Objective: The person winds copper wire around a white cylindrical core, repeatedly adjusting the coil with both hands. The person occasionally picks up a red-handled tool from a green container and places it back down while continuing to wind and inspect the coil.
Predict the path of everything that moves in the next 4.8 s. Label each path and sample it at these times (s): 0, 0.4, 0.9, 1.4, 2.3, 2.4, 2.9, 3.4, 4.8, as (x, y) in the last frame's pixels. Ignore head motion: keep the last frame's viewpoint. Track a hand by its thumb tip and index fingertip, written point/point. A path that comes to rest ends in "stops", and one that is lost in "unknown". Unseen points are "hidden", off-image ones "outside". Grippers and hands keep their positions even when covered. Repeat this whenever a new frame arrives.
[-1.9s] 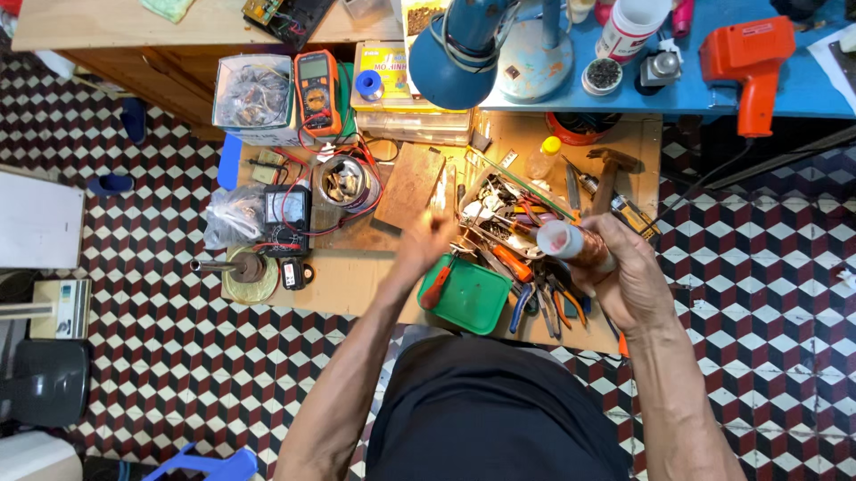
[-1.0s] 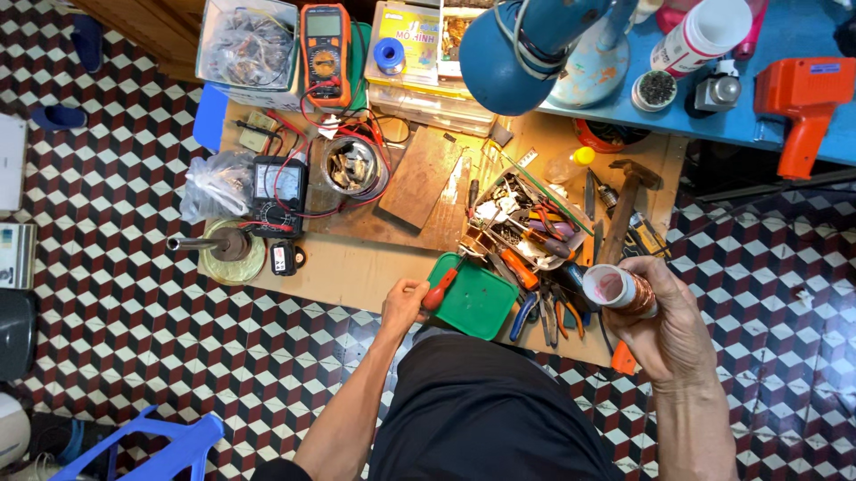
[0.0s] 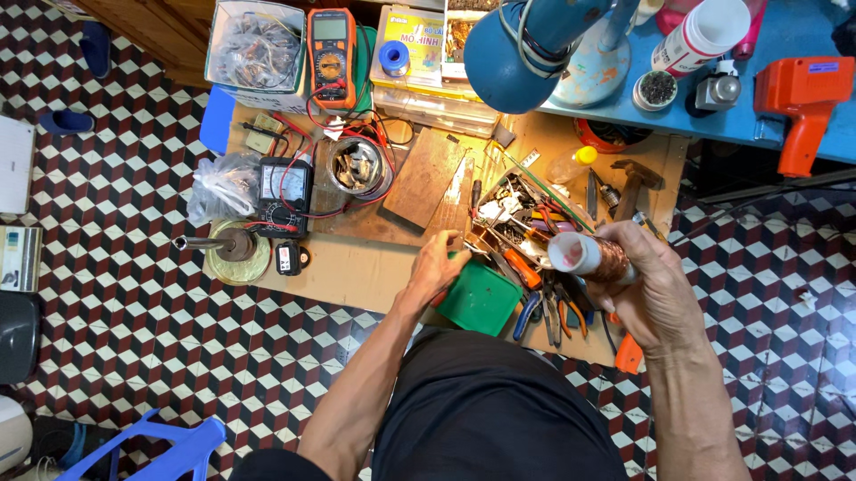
white cylindrical core wound with copper wire: (595, 258) (595, 257) (604, 260) (611, 261) (608, 263) (604, 266) (578, 232) (565, 264) (580, 287)
long red-handled screwdriver: (441, 291) (443, 289) (445, 287) (449, 283) (442, 303) (446, 304) (494, 290) (500, 270) (513, 221)
small transformer bobbin with copper wire: (475, 244) (478, 236) (480, 231) (485, 230) (463, 273) (461, 272) (458, 276) (472, 290) (488, 251)
left hand: (468, 252)/(455, 229) (493, 248)/(465, 212) (491, 240)/(475, 232) (496, 240)/(476, 219) (469, 272)/(474, 258) (465, 268)/(470, 256) (443, 272)/(451, 263) (458, 293)/(459, 285) (499, 277)/(489, 267)
right hand: (630, 228)/(605, 242) (633, 227)/(605, 242) (643, 235)/(614, 244) (653, 235)/(617, 247) (650, 238)/(616, 247) (644, 237)/(610, 248) (608, 194)/(577, 209) (580, 229)/(557, 244) (593, 257)/(578, 268)

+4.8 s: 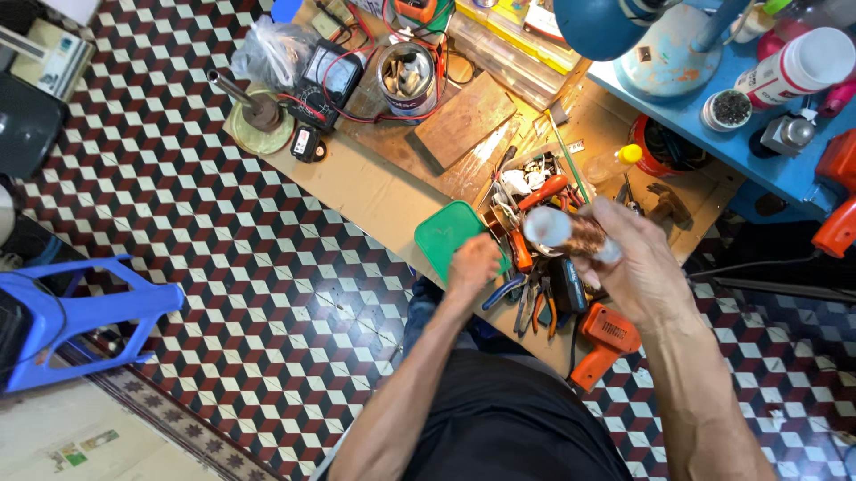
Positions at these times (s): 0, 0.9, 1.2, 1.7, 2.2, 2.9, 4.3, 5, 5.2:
white cylindrical core wound with copper wire: (575, 237) (447, 151) (433, 122) (421, 93) (430, 85) (418, 79) (449, 87) (488, 102) (491, 104)
orange and black handled screwdriver: (519, 249) (519, 249) (519, 249) (519, 249) (518, 248) (516, 244) (515, 243) (530, 282) (527, 276)
left hand: (493, 242)/(488, 234) (424, 144)/(440, 137) (420, 153)/(419, 96) (387, 103)/(408, 83) (387, 91)/(409, 79) (377, 86)/(400, 71) (414, 84)/(433, 73) (462, 88)/(475, 84) (466, 93)/(479, 87)
right hand: (603, 203)/(582, 218) (458, 149)/(463, 116) (455, 93)/(462, 98) (541, 172)/(530, 191) (497, 256)/(498, 259) (499, 256)/(502, 263) (517, 259)/(525, 244) (536, 314)/(542, 280) (526, 299)/(536, 277)

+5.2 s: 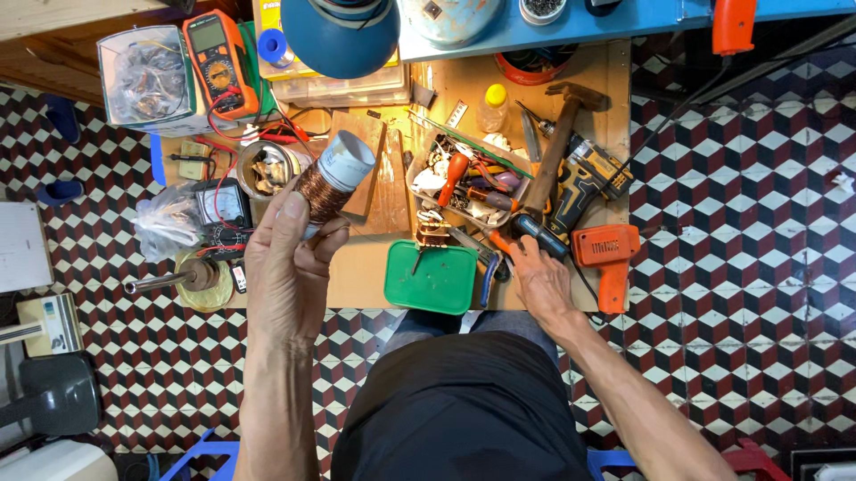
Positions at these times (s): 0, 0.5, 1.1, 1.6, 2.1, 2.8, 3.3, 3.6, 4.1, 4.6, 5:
white cylindrical core wound with copper wire: (326, 184) (337, 207) (267, 281) (276, 269) (256, 268) (260, 256) (221, 280) (232, 272) (238, 243) (301, 238) (302, 246)
left hand: (293, 202)/(309, 175) (318, 227)/(325, 192) (243, 300)/(261, 259) (267, 309)/(257, 260) (256, 330)/(219, 269) (250, 297)/(235, 255) (211, 306)/(198, 259) (234, 323)/(186, 273) (228, 274)/(230, 230) (269, 255)/(295, 233) (272, 259)/(293, 236)
right hand: (515, 266)/(509, 241) (365, 237)/(321, 144) (288, 302)/(244, 240) (280, 246)/(281, 218) (261, 225)/(268, 213) (256, 243)/(253, 213) (212, 300)/(206, 242) (220, 254)/(227, 214) (232, 255)/(220, 214) (269, 232)/(277, 205) (284, 241)/(283, 212)

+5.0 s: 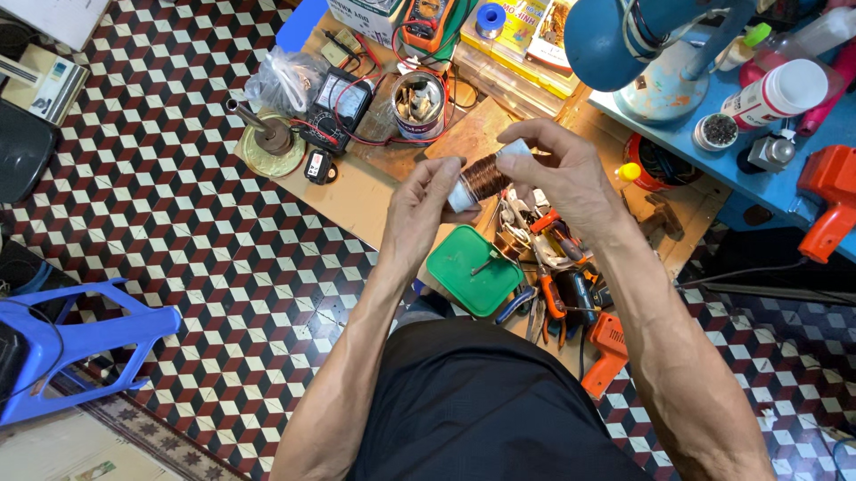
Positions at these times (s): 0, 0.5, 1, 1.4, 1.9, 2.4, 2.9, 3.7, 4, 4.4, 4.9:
white cylindrical core wound with copper wire: (487, 176) (489, 169) (485, 167) (477, 167) (462, 171) (443, 184) (452, 192) (467, 185) (450, 199) (457, 229) (489, 253)
long red-handled screwdriver: (543, 222) (543, 222) (543, 222) (543, 222) (543, 222) (543, 222) (543, 222) (543, 222) (569, 237) (559, 227) (551, 218)
small transformer bobbin with copper wire: (512, 242) (512, 242) (512, 242) (512, 242) (512, 242) (512, 242) (512, 242) (512, 242) (512, 242) (512, 242) (548, 209)
left hand: (453, 168)/(465, 166) (464, 172)/(466, 155) (464, 174)/(466, 165) (465, 177)/(466, 164) (463, 185)/(455, 161) (430, 188)/(437, 173) (439, 188)/(451, 180) (479, 193)/(471, 192) (465, 198)/(458, 200) (483, 236)/(469, 243) (517, 265)/(493, 261)
right hand: (504, 161)/(501, 142) (508, 157)/(506, 148) (497, 159)/(497, 139) (492, 160)/(492, 134) (524, 143)/(510, 138) (532, 265)/(538, 262) (553, 210)/(548, 208) (490, 220)/(505, 194) (570, 235)/(589, 234) (542, 226)/(570, 222) (531, 223)/(560, 219)

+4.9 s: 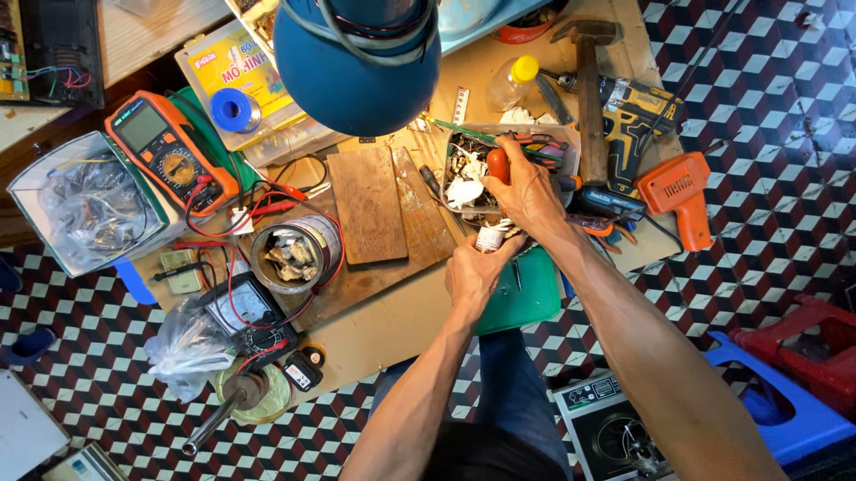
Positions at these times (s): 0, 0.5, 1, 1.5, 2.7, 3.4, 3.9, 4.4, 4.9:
white cylindrical core wound with copper wire: (487, 249) (483, 252) (474, 261) (470, 254) (490, 237) (485, 241) (513, 218) (534, 235) (580, 226)
long red-handled screwdriver: (499, 171) (499, 166) (607, 149) (599, 319) (514, 268) (518, 273) (563, 252) stops
small transformer bobbin with copper wire: (510, 237) (512, 239) (514, 253) (510, 218) (522, 233) (519, 232) (558, 211) stops
left hand: (522, 238)/(496, 243) (515, 251)/(495, 247) (506, 261)/(489, 274) (494, 222)/(490, 233) (521, 244)/(498, 257) (518, 246)/(490, 249) (532, 235)/(516, 213) (568, 236)/(537, 205) (620, 240)/(562, 214)
right hand: (484, 179)/(500, 139) (484, 175)/(499, 134) (610, 122)/(666, 69) (644, 359)/(649, 360) (506, 287)/(518, 278) (505, 291)/(529, 275) (627, 224)/(616, 230) (576, 235)/(584, 241) (674, 166)/(642, 148)

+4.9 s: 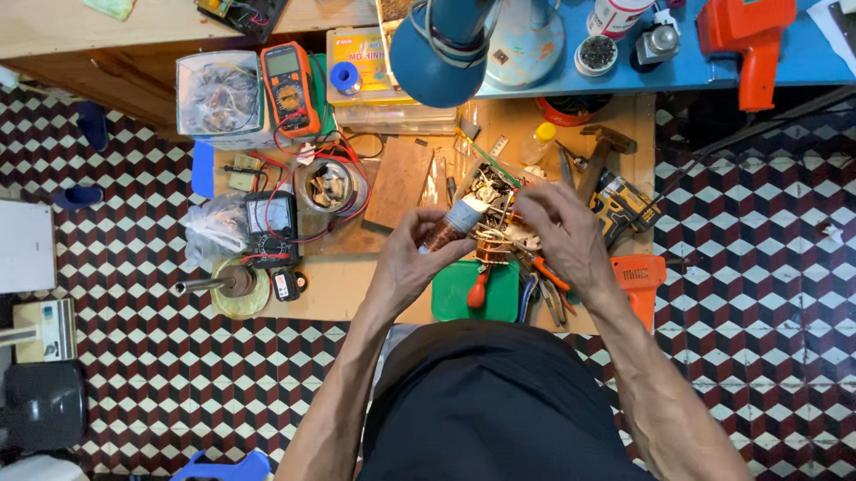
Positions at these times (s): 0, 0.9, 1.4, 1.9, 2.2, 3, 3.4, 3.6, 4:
white cylindrical core wound with copper wire: (451, 227) (406, 218) (370, 207) (386, 201) (392, 206) (397, 202) (405, 203) stops
long red-handled screwdriver: (480, 285) (480, 285) (480, 285) (480, 285) (480, 285) (480, 285) (459, 267) (451, 273) (429, 287)
small transformer bobbin with copper wire: (494, 246) (494, 246) (494, 246) (494, 246) (494, 246) (494, 246) (478, 228) (470, 232) (437, 258)
left hand: (469, 245)/(447, 218) (393, 240)/(396, 220) (349, 227)/(351, 204) (360, 229)/(381, 222) (391, 248)/(365, 215) (380, 240)/(386, 219) (383, 241)/(392, 222) (385, 240)/(394, 221) (393, 247)/(375, 211)
right hand: (523, 209)/(521, 200) (409, 204)/(407, 189) (367, 187)/(372, 179) (387, 210)/(376, 179) (375, 193)/(383, 171) (471, 216)/(452, 212) (510, 209)/(494, 201) (478, 192)/(473, 178) (423, 208)/(401, 175)

